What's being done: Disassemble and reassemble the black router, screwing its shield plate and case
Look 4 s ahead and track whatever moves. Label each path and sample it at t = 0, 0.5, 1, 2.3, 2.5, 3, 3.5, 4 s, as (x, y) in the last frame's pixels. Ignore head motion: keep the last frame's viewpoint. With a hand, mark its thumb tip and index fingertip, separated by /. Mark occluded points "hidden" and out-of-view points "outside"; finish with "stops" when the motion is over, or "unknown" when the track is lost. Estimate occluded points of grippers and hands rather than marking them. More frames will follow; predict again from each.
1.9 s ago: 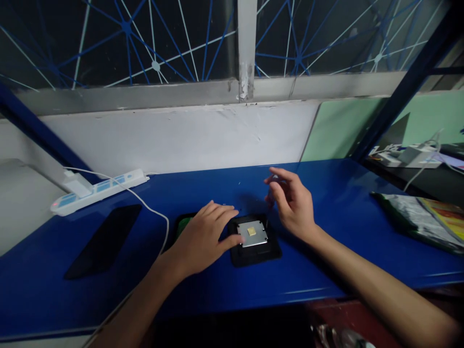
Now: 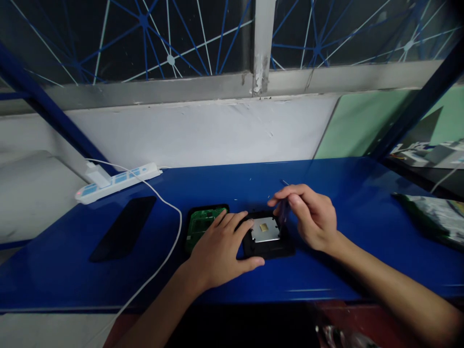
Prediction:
right hand: (286, 200)/(275, 198) (288, 199)/(278, 198) (277, 198)/(274, 186) (289, 195)/(273, 190) (275, 204)/(268, 196) (287, 199)/(270, 195) (291, 196)/(275, 191) (294, 196)/(274, 193)

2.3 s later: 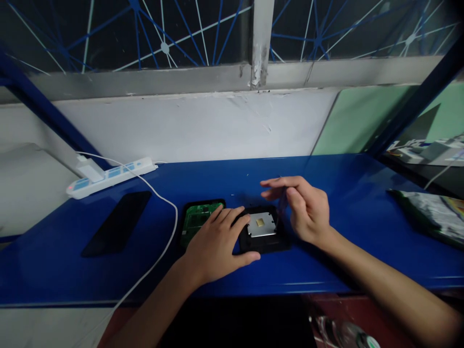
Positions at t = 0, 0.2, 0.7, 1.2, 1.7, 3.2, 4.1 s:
right hand: (286, 189)/(269, 184) (272, 198)/(265, 190) (284, 193)/(267, 189) (288, 190)/(271, 185) (291, 189)/(271, 187) (279, 192)/(270, 191) (278, 190)/(273, 172)

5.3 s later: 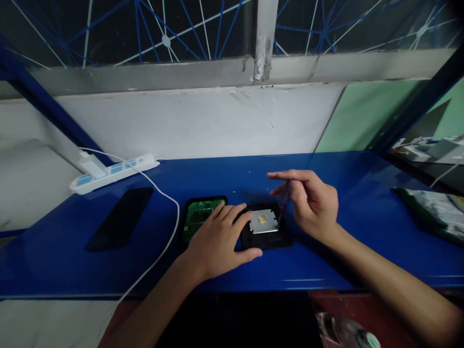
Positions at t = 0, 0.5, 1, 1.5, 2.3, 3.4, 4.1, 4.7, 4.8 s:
small purple and red screwdriver: (285, 200) (284, 186) (272, 183) (275, 182) (252, 209) (249, 210) (247, 211) (250, 207) (250, 208)
left hand: (260, 252)/(253, 216) (258, 264)/(252, 222) (269, 227)/(261, 200) (256, 220)/(249, 199) (259, 263)/(251, 224) stops
right hand: (291, 182)/(276, 176) (295, 169)/(294, 167) (287, 171)/(288, 170) (294, 166)/(294, 165) (251, 194)/(244, 189) (256, 195)/(249, 185) (253, 200)/(239, 194) (248, 209)/(245, 193) (246, 207)/(245, 195)

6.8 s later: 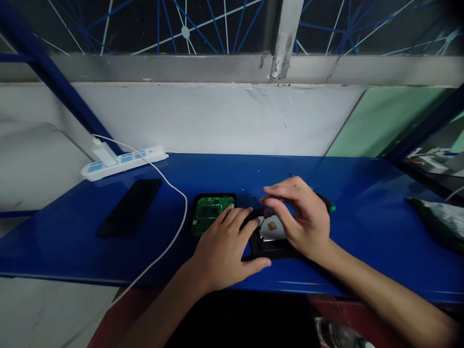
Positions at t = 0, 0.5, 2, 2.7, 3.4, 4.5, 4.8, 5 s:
right hand: (270, 204)/(265, 193) (265, 206)/(265, 195) (268, 204)/(266, 194) (281, 202)/(269, 184) (284, 195)/(282, 178) (278, 196)/(274, 180) (280, 195)/(275, 180) (280, 195)/(278, 179)

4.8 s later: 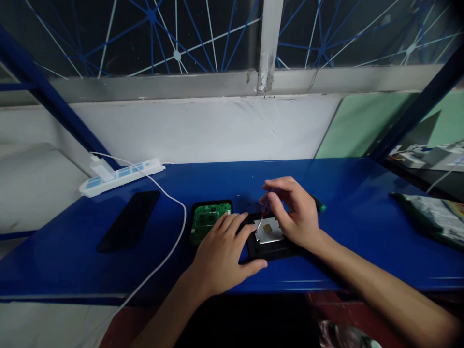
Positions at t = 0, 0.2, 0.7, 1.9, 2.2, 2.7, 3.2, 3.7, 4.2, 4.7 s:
small purple and red screwdriver: (264, 210) (264, 210) (262, 211) (272, 182) (272, 179) (287, 174) (282, 188) (303, 217) hidden hidden
left hand: (265, 262)/(257, 231) (264, 263)/(256, 230) (264, 263)/(256, 230) (267, 268)/(256, 229) (268, 221)/(255, 199) (262, 202)/(256, 194) (254, 196)/(251, 192) (244, 192)/(249, 190) (248, 195)/(253, 193) (251, 197)/(254, 194)
right hand: (271, 199)/(265, 185) (271, 199)/(266, 184) (269, 201)/(263, 186) (284, 174)/(283, 165) (283, 170)/(283, 167) (297, 163)/(299, 155) (279, 187)/(276, 185) (270, 194)/(268, 191) (280, 244)/(272, 221) (281, 238)/(272, 220)

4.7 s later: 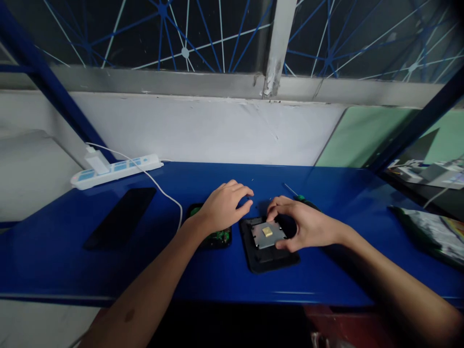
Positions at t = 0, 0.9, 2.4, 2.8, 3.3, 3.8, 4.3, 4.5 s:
silver metal shield plate: (268, 234) (266, 210) (263, 205) (263, 205) (271, 214) (266, 204) stops
left hand: (251, 201)/(253, 198) (266, 226)/(262, 194) (258, 215)/(260, 195) (271, 220)/(267, 196) (277, 229)/(280, 199) (268, 218)/(266, 193) (260, 213)/(260, 192) (260, 213)/(260, 192)
right hand: (279, 246)/(270, 226) (272, 224)/(271, 199) (269, 223)/(269, 195) (267, 230)/(266, 185) (268, 236)/(264, 198) (269, 216)/(268, 192) stops

